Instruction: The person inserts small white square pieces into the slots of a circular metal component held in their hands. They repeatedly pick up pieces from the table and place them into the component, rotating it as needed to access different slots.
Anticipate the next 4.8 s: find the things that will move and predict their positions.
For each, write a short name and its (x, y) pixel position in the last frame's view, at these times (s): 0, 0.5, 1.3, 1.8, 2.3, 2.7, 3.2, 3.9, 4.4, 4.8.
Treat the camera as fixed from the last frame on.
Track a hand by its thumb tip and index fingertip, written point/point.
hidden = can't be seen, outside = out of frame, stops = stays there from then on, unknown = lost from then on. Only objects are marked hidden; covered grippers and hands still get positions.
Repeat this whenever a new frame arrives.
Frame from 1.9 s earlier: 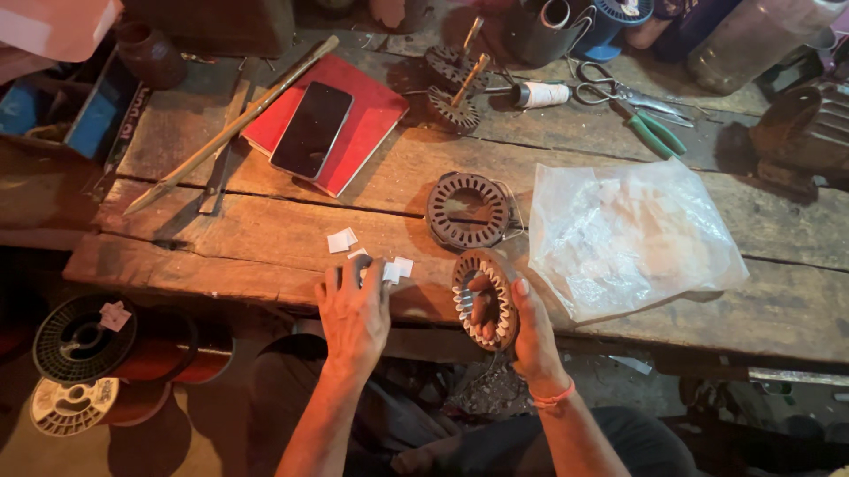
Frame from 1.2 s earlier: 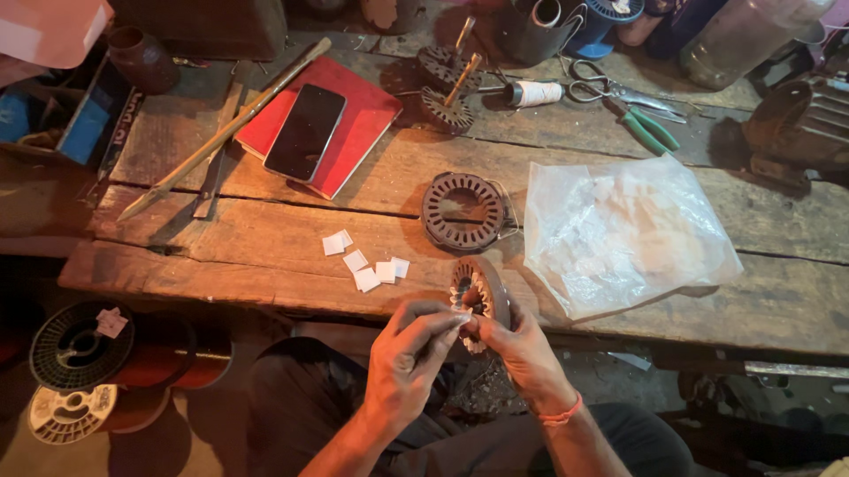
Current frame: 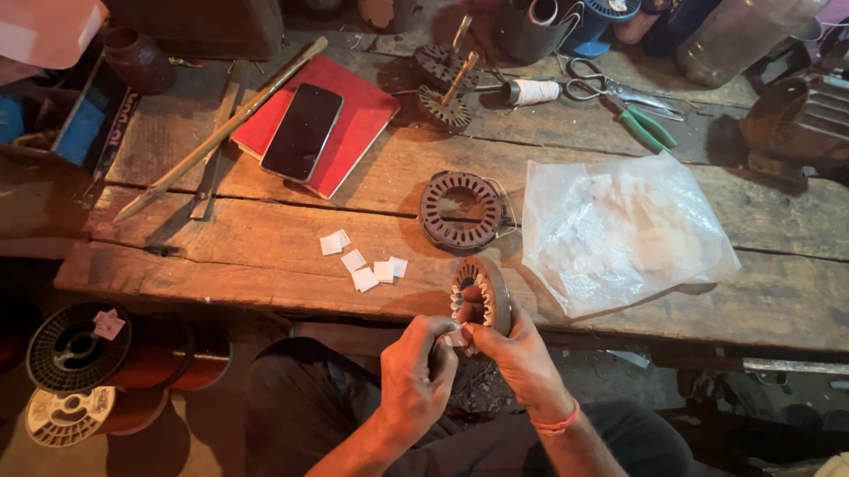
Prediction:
small white square paper piece: (458, 335) (459, 336) (450, 323) (451, 316) (462, 313) (442, 278) hidden hidden hidden hidden
left hand: (444, 340)/(448, 324) (449, 355)/(455, 319) (438, 337)/(440, 310) (445, 328)/(445, 304) (454, 325)/(454, 307) (443, 287)/(437, 273) (442, 302)/(447, 289) (444, 289)/(444, 280) (442, 302)/(451, 282) (375, 291)/(365, 262)
right hand: (472, 326)/(471, 294) (479, 326)/(474, 294) (477, 308)/(474, 287) (476, 312)/(475, 284) (480, 309)/(480, 281) (526, 284)/(476, 279) (529, 275)/(475, 283) (528, 275)/(474, 282) (527, 273)/(476, 282) (523, 284)/(472, 279)

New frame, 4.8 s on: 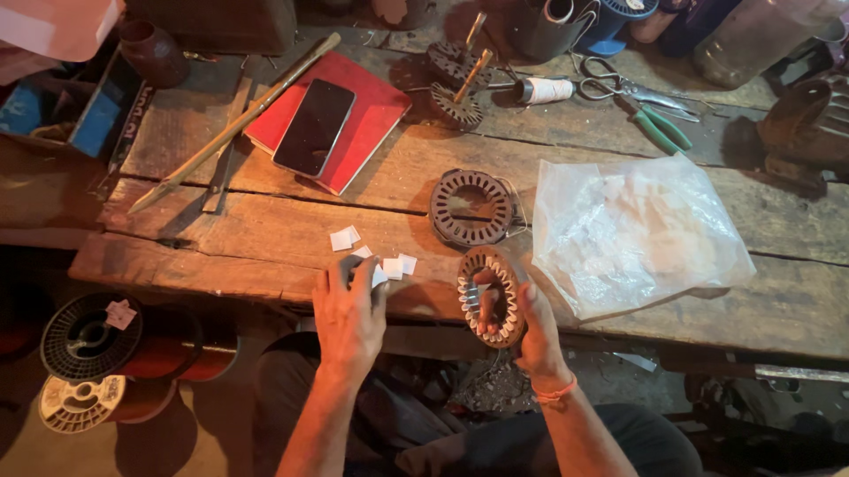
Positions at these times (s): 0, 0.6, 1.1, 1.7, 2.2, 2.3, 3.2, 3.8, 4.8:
small white square paper piece: (378, 276) (380, 275) (377, 275) (411, 291) (440, 305) (451, 319) (470, 318) (463, 325) (463, 327)
left hand: (384, 288)/(375, 258) (382, 280)/(379, 263) (379, 273)/(374, 263) (367, 269)/(358, 262) (428, 309)/(422, 302) (440, 321)/(434, 312) (397, 291)/(392, 284) (451, 324)/(447, 317) (454, 355)/(460, 312)
right hand: (534, 285)/(482, 278) (513, 287)/(475, 278) (515, 287)/(475, 281) (492, 300)/(467, 289) (471, 322)/(466, 302) (473, 325)/(471, 302) (478, 316)/(475, 309) (477, 320)/(474, 310) (484, 319)/(478, 307)

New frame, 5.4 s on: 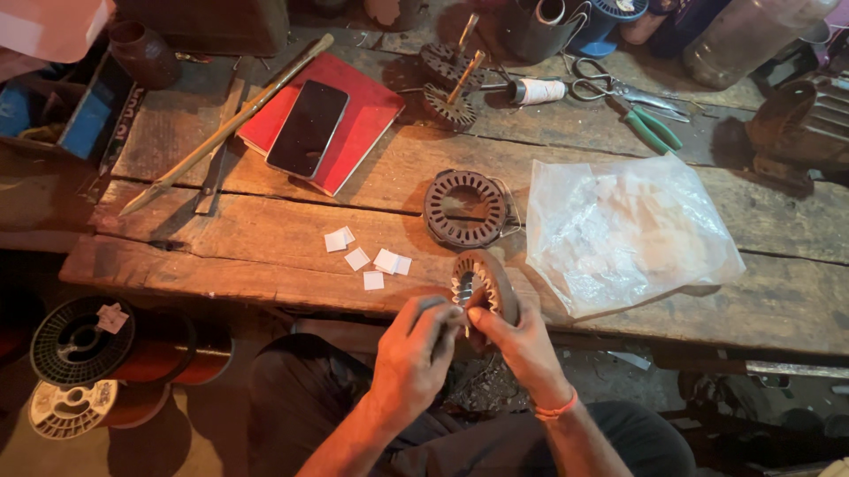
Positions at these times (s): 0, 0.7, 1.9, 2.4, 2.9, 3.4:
small white square paper piece: (374, 280) (374, 280) (374, 280) (375, 279) (413, 303) (454, 329)
left hand: (453, 328)/(451, 311) (453, 290)/(447, 280) (454, 288)/(456, 279) (380, 290)/(372, 266) (385, 309)/(388, 297) (444, 339)/(443, 329)
right hand: (475, 309)/(472, 305) (531, 276)/(484, 294) (533, 272)/(490, 295) (523, 279)/(482, 296) (505, 299)/(479, 293) (467, 329)/(464, 312)

